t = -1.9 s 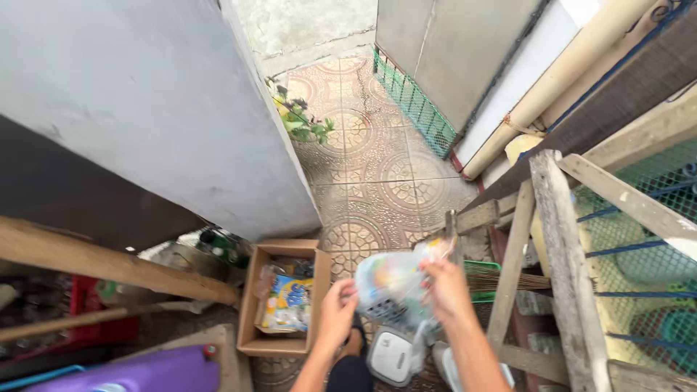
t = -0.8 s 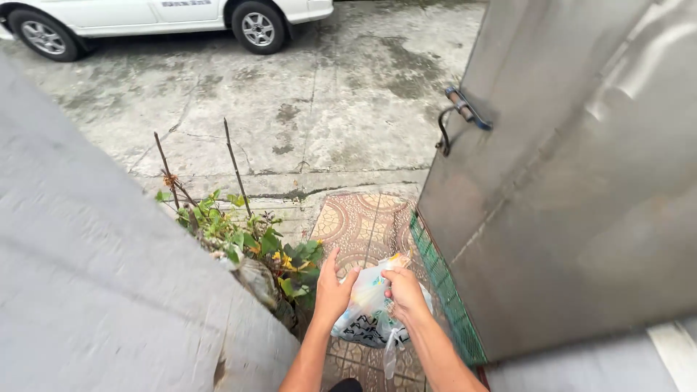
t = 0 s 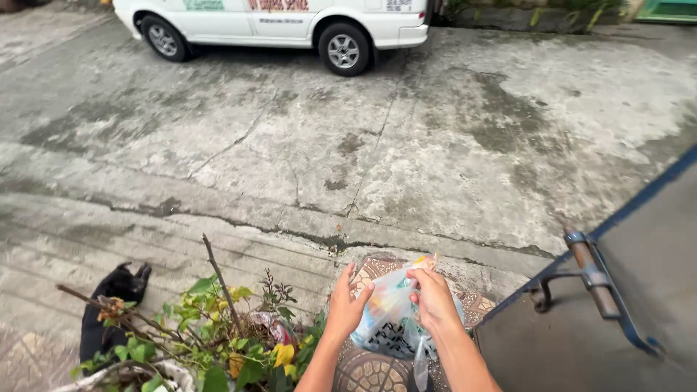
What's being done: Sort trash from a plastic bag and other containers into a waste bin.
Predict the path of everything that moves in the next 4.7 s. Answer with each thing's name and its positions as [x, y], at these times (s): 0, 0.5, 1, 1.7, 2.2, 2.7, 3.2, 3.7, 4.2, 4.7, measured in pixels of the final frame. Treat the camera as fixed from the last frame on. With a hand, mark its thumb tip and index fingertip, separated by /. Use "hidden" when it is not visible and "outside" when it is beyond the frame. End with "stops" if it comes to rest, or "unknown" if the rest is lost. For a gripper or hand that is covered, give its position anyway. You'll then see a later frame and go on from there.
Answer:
translucent plastic bag of trash: [394, 314] [373, 214] [314, 162] [242, 145] [186, 130] [162, 105] [127, 87] [91, 69] [42, 68] outside
left hand: [372, 285]/[351, 261] [348, 206]/[328, 199] [293, 156]/[275, 155] [218, 142]/[200, 148] [167, 124]/[151, 130] [141, 103]/[128, 111] [109, 84]/[97, 90] [70, 64]/[58, 70] [24, 70]/[14, 78] outside
right hand: [413, 271]/[408, 275] [376, 178]/[374, 180] [317, 134]/[317, 137] [226, 120]/[227, 123] [179, 112]/[179, 115] [147, 95]/[148, 98] [121, 71]/[122, 75] [81, 60]/[82, 62] [30, 58]/[31, 60] outside

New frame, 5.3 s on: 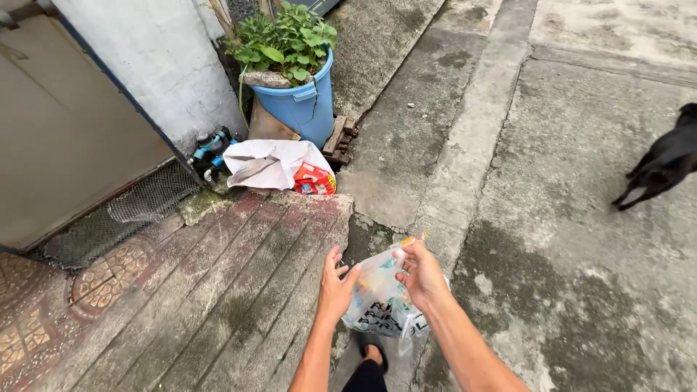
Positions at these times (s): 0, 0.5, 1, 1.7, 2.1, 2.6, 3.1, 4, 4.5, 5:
translucent plastic bag of trash: [386, 294] [391, 170] [388, 117] [346, 104] [320, 110] [298, 108] [284, 142] [283, 93] [297, 66] [292, 73]
white sack with red and purple print: [280, 168] [280, 168] [280, 168] [280, 168] [280, 168] [280, 168] [280, 168] [284, 142] [291, 150] [270, 155]
left hand: [358, 268]/[336, 248] [374, 162]/[357, 156] [369, 120]/[352, 124] [331, 118]/[317, 128] [303, 117]/[290, 126] [268, 139]/[257, 143] [234, 166]/[219, 168] [243, 106]/[244, 110] [254, 112]/[257, 117] [260, 136]/[250, 138]
right hand: [407, 246]/[404, 247] [420, 135]/[410, 145] [399, 97]/[394, 103] [359, 79]/[357, 84] [333, 96]/[333, 99] [307, 104]/[306, 110] [306, 126]/[308, 135] [307, 71]/[304, 80] [317, 44]/[314, 55] [317, 41]/[315, 55]

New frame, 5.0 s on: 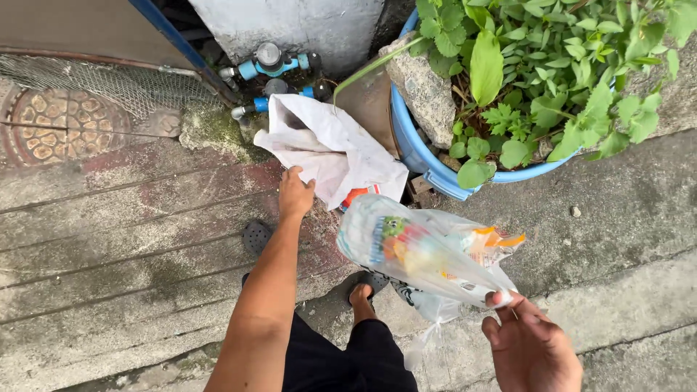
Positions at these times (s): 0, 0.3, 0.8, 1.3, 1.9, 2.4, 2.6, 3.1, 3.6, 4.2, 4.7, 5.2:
translucent plastic bag of trash: [425, 256] [401, 240] [385, 245] [347, 212] [395, 203] [367, 216] [357, 213] [354, 207] [358, 215] [351, 219] [371, 197] [356, 173]
white sack with red and purple print: [335, 152] [332, 159] [341, 162] [327, 179] [345, 186] [351, 201] [347, 205] [353, 199] [356, 213] [353, 219] [369, 216] [365, 205]
left hand: [316, 182]/[302, 167] [285, 173]/[257, 162] [283, 154]/[275, 162] [274, 209]/[276, 227] [340, 211]/[341, 217] [296, 220]/[297, 237] [283, 220]/[284, 235] [298, 216]/[286, 218] [336, 167]/[330, 167] [315, 181]/[314, 184] [348, 144]/[347, 143] [353, 132]/[350, 133]
right hand: [539, 316]/[500, 297] [494, 301]/[466, 286] [456, 304]/[437, 292] [411, 258]/[391, 246] [367, 229]/[365, 223] [316, 264]/[314, 267] [306, 254]/[306, 256] [332, 236]/[332, 238] [331, 266]/[331, 261] [329, 272]/[331, 270] [385, 207]/[381, 200] [383, 176]/[383, 172]

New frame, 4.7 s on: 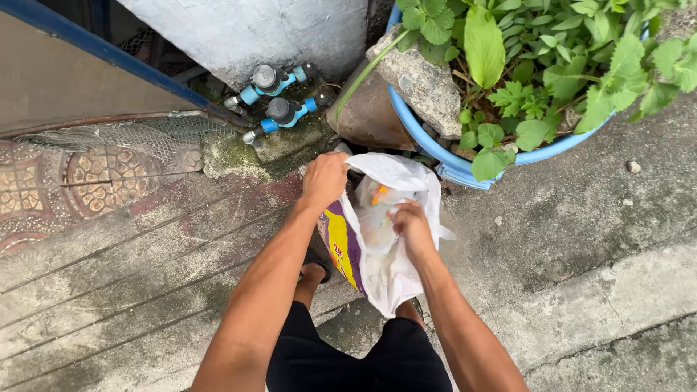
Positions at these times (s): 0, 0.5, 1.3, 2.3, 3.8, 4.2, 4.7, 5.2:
translucent plastic bag of trash: [381, 211] [365, 184] [367, 174] [367, 174] [367, 174] hidden hidden hidden
white sack with red and purple print: [381, 234] [369, 217] [369, 187] [379, 212] [299, 370] [299, 370] hidden hidden
left hand: [346, 164]/[345, 163] [348, 150]/[346, 151] [345, 125]/[343, 128] [343, 250]/[315, 236] outside outside outside outside
right hand: [397, 220]/[393, 213] [393, 183]/[393, 179] [385, 216]/[393, 194] [409, 246]/[414, 228] outside outside outside outside

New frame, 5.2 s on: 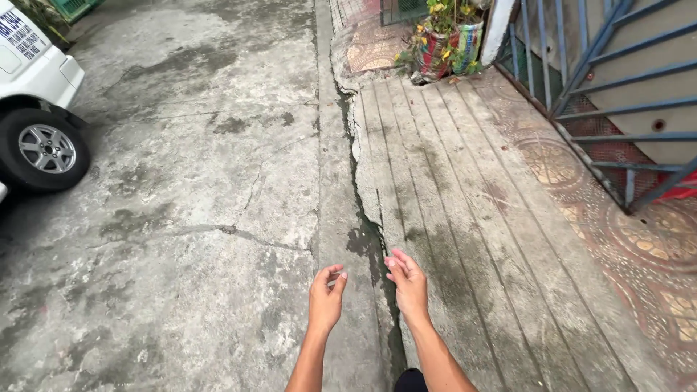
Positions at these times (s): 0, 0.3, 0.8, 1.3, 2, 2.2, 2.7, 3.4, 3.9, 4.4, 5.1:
left hand: [345, 277]/[341, 271] [334, 181]/[332, 189] [335, 94]/[333, 97] [346, 34]/[341, 33] outside outside outside outside outside outside outside
right hand: [393, 263]/[393, 251] [369, 181]/[367, 181] [359, 82]/[354, 92] [368, 38]/[364, 44] outside outside outside outside outside outside outside

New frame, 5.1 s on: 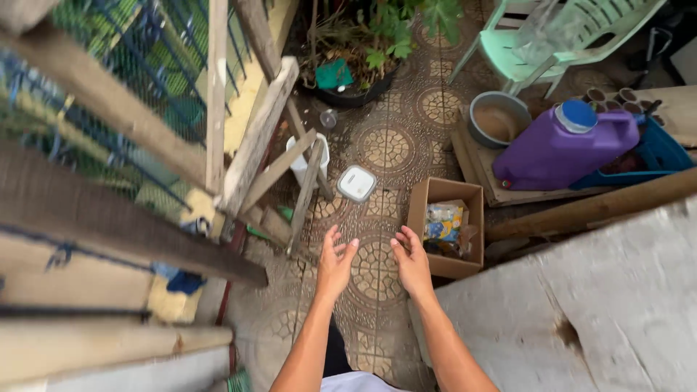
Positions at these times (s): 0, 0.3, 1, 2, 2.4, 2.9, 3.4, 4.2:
left hand: [355, 241]/[335, 225] [363, 179]/[347, 165] [427, 68]/[410, 58] outside outside outside outside outside
right hand: [395, 241]/[402, 226] [400, 185]/[409, 176] [453, 75]/[464, 74] [504, 19]/[520, 28] outside outside outside [566, 18]/[574, 16]

